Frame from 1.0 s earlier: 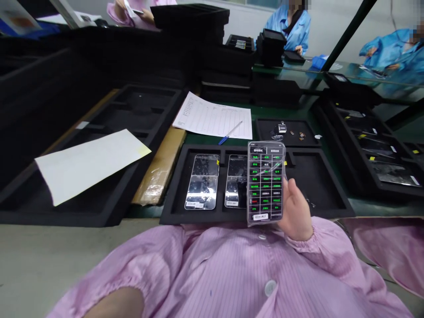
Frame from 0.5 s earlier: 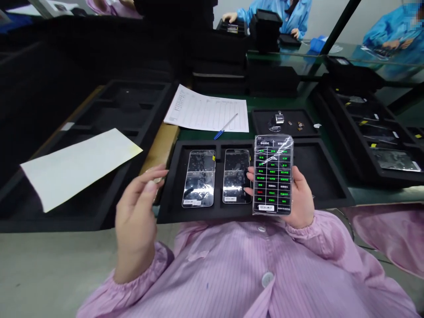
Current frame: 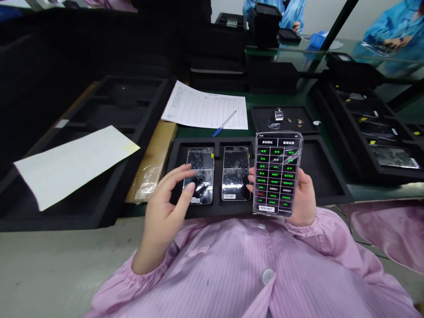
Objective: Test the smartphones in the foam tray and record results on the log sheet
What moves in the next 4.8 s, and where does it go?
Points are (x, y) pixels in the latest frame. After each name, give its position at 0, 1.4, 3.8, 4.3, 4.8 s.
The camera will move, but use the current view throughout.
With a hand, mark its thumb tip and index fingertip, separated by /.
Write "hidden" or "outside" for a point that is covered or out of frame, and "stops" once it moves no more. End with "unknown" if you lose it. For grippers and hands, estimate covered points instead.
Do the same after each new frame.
smartphone in plastic film: (277, 174) (266, 184) hidden (294, 165) (297, 167)
left hand: (193, 183)/(196, 175) (177, 181)/(171, 170) unknown
right hand: (294, 165)/(262, 162) (281, 173)/(267, 160) unknown

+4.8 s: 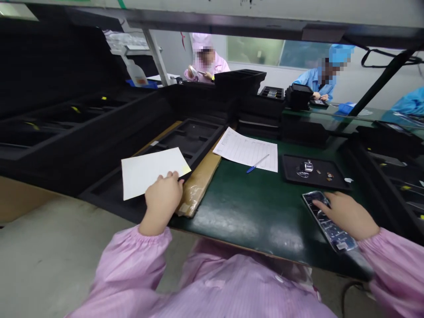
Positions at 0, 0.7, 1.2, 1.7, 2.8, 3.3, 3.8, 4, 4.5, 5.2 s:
white sticker sheet with yellow labels: (154, 171) (158, 168) (259, 201) (251, 197) stops
blue-capped ballpoint pen: (258, 163) (256, 160) (280, 187) (339, 252) (310, 210) (310, 211) (310, 209) (311, 210) (312, 207) (313, 207)
left hand: (181, 180)/(178, 178) (139, 190)/(145, 188) (247, 219)/(256, 212) (271, 241)/(265, 213) (287, 259)/(273, 222) stops
right hand: (311, 199)/(316, 200) (261, 162)/(261, 162) unknown

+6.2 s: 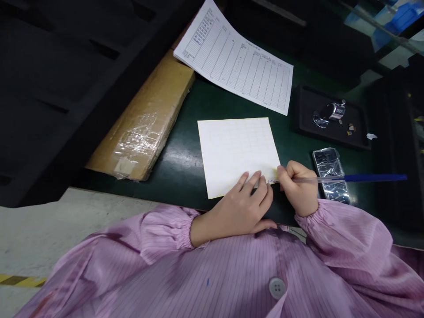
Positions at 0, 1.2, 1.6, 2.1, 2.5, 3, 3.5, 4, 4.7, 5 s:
blue-capped ballpoint pen: (339, 178) (340, 177) (336, 179) (338, 179) (348, 183) (349, 183) (351, 183) (345, 183) (337, 161) (340, 166)
left hand: (279, 231)/(270, 188) (279, 229)/(270, 188) (278, 228)/(270, 187) (278, 229)/(270, 188) (278, 227)/(267, 190) (271, 218)/(267, 202) outside outside (269, 227)/(262, 187) (268, 228)/(260, 188)
right hand: (280, 167)/(292, 187) (281, 166)/(294, 185) (280, 167)/(293, 185) (283, 166)/(295, 186) (327, 144)/(316, 150) (326, 145)/(312, 152) (325, 144)/(311, 152) (317, 147)/(305, 154) (270, 162)/(287, 178) (279, 158)/(291, 177)

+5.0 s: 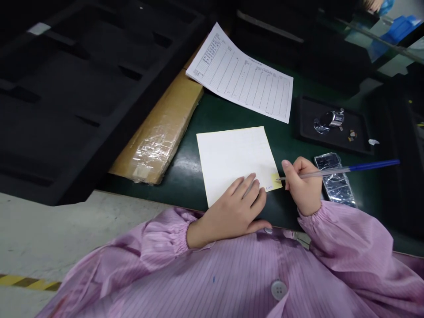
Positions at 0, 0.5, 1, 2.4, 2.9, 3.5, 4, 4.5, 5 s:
blue-capped ballpoint pen: (339, 170) (327, 184) (327, 184) (328, 185) (328, 184) (333, 184) (331, 181) stops
right hand: (281, 163)/(293, 181) (271, 172)/(283, 190) (272, 173)/(284, 191) (273, 174)/(286, 191) (273, 174)/(287, 191) (276, 172)/(288, 190) (276, 172)/(288, 189) (277, 171)/(289, 188) (279, 171)/(291, 189)

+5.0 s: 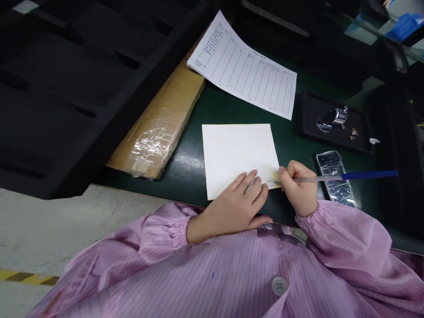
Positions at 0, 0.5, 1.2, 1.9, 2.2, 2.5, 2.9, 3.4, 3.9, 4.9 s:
white sticker sheet with yellow labels: (240, 159) (240, 159) (278, 165) (226, 192) (224, 202) (229, 205) (235, 193) (235, 199) (250, 188) (249, 190)
blue-capped ballpoint pen: (335, 177) (297, 168) (305, 173) (324, 185) stops
left hand: (274, 226)/(266, 188) (267, 229)/(263, 195) (294, 303)/(293, 250) (300, 256)/(292, 223) (294, 250)/(290, 226) (291, 246)/(287, 230) (285, 229)/(285, 208) (269, 224)/(285, 203) (284, 230)/(290, 204) (292, 229)/(290, 216)
right hand: (281, 167)/(293, 186) (309, 156)/(300, 139) (296, 219)/(283, 217) (300, 239)/(306, 237) (306, 238)/(308, 239) (313, 235)/(306, 240) (305, 231)/(313, 235) (292, 215)/(296, 220) (299, 219)/(316, 219) (296, 211)/(305, 218)

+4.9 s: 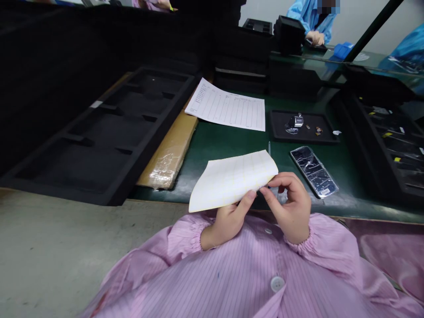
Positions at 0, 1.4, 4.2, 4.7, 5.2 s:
white sticker sheet with yellow labels: (232, 180) (223, 159) stops
left hand: (256, 193)/(264, 193) (257, 195)/(269, 207) (155, 19)/(144, 10) outside (246, 56)/(250, 37)
right hand: (264, 187)/(270, 189) (309, 183)/(327, 172) unknown

